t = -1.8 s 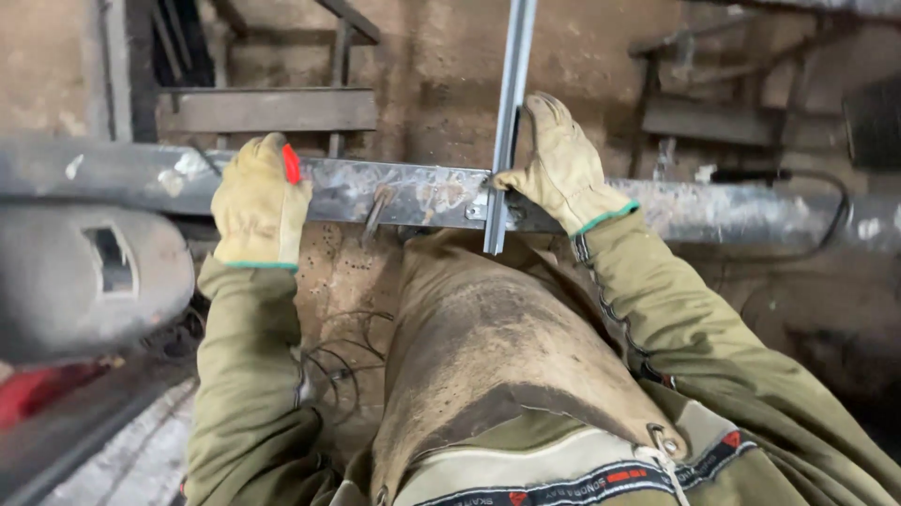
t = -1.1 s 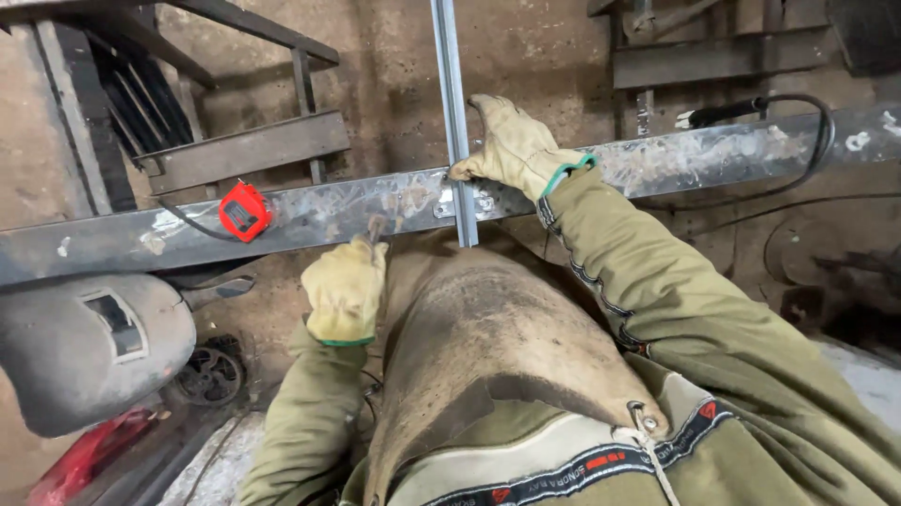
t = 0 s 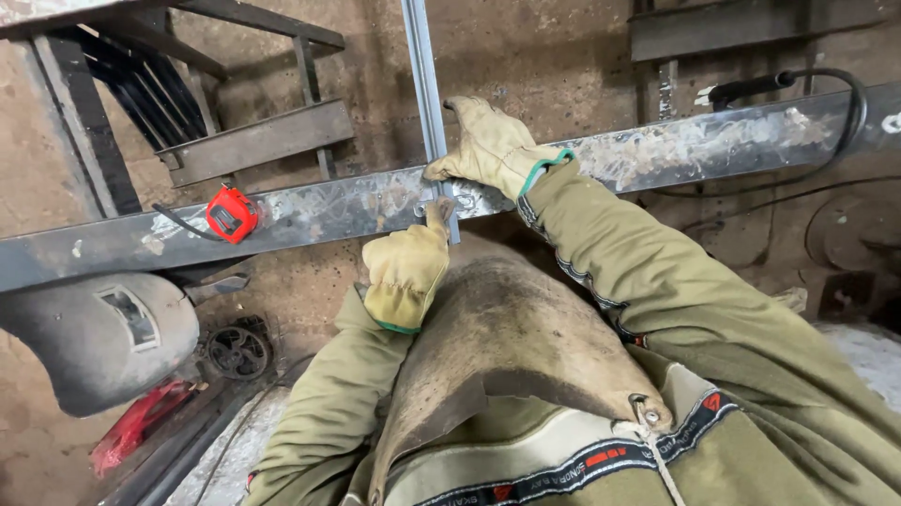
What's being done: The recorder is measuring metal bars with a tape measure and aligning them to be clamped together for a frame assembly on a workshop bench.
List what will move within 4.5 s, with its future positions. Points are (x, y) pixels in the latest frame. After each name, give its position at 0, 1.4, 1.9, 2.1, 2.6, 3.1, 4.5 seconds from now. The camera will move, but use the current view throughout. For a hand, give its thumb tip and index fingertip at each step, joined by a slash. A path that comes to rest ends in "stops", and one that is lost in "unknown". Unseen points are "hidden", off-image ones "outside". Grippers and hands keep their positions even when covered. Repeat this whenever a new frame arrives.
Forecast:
Y-shaped steel bar: (429, 98) (433, 101) (436, 120) (434, 115) stops
right hand: (429, 183)/(458, 99) (438, 183)/(466, 113) (472, 276)/(458, 249) (468, 267)/(454, 254) (467, 257)/(451, 244) (480, 262)/(468, 254) (499, 169)/(478, 161)

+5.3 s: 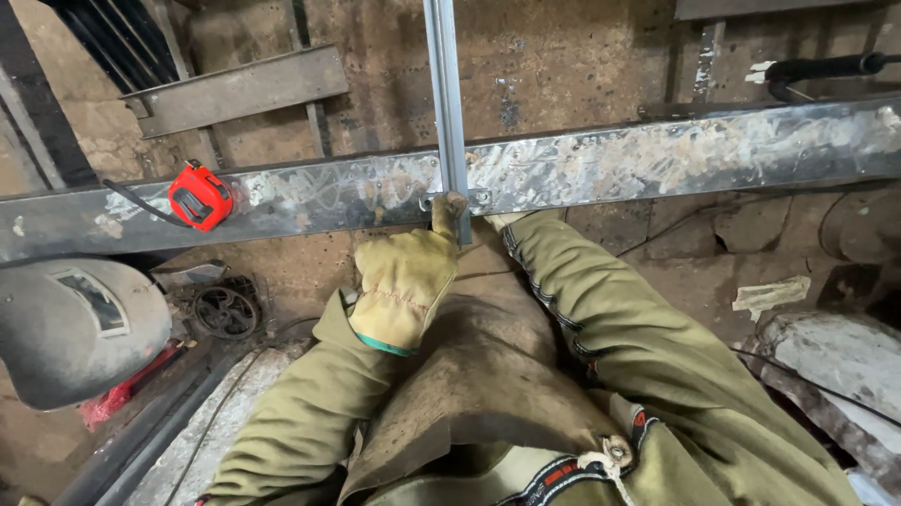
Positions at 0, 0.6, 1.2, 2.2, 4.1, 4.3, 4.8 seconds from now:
metal C-clamp: (448, 212) (447, 215) (447, 212) (442, 210) hidden (434, 234) (434, 234)
left hand: (437, 243)/(432, 194) (441, 237)/(438, 191) (442, 237)/(438, 191) (436, 227)/(429, 184) (436, 255)/(418, 210) (404, 243)/(384, 198) (412, 240)/(403, 206)
right hand: (537, 209)/(516, 199) (560, 236)/(539, 226) (561, 244)/(541, 233) (546, 226)/(525, 214) unknown

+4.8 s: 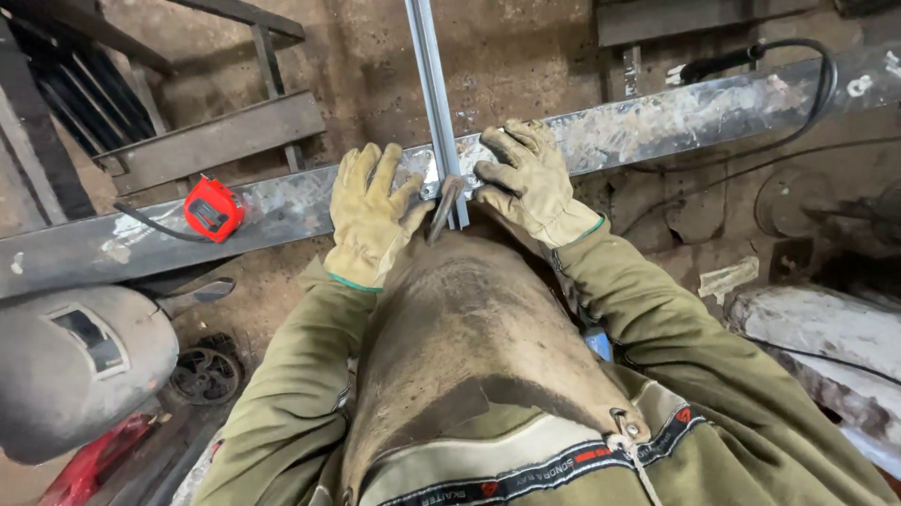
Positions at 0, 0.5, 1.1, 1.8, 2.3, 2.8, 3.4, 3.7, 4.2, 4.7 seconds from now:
Y-shaped steel bar: (434, 87) (434, 87) (434, 87) (434, 87) (434, 87) (434, 87) (414, 8) (414, 3) outside outside
left hand: (425, 211)/(416, 178) (424, 206)/(414, 178) (371, 15)/outside outside outside outside outside outside outside outside
right hand: (480, 194)/(482, 163) (479, 196)/(479, 167) (468, 9)/outside outside outside outside outside outside outside outside

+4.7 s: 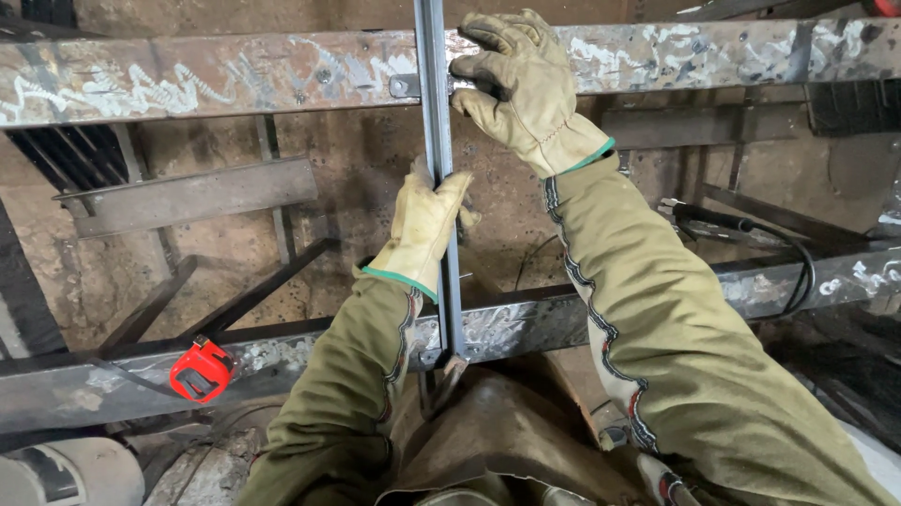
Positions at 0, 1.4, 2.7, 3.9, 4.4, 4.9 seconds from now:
red tape measure: (201, 372) (195, 374) (376, 404) (435, 251) (418, 267) (420, 270)
Y-shaped steel bar: (438, 162) (437, 141) stops
left hand: (470, 173)/(450, 158) (235, 401)/(174, 357) (140, 252)/(159, 238) (305, 332)/(284, 298) (303, 334)/(285, 302) (304, 330)/(285, 305)
right hand: (460, 105)/(460, 66) (464, 261)/(511, 196) (347, 426)/(378, 346) (416, 222)/(444, 222) (401, 222)/(429, 220) (411, 241)/(425, 230)

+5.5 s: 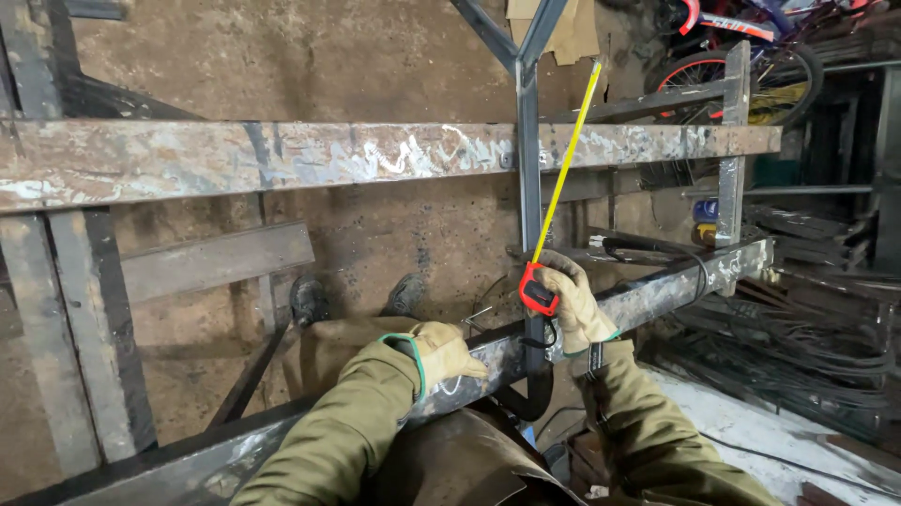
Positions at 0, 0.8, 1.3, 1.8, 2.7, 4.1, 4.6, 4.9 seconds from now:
right hand: (546, 271)/(535, 259) (551, 271)/(540, 258) (559, 273)/(544, 263) (567, 272)/(551, 262) (555, 271)/(540, 267) (559, 272)/(543, 262) (558, 274)/(544, 261) (552, 270)/(540, 264)

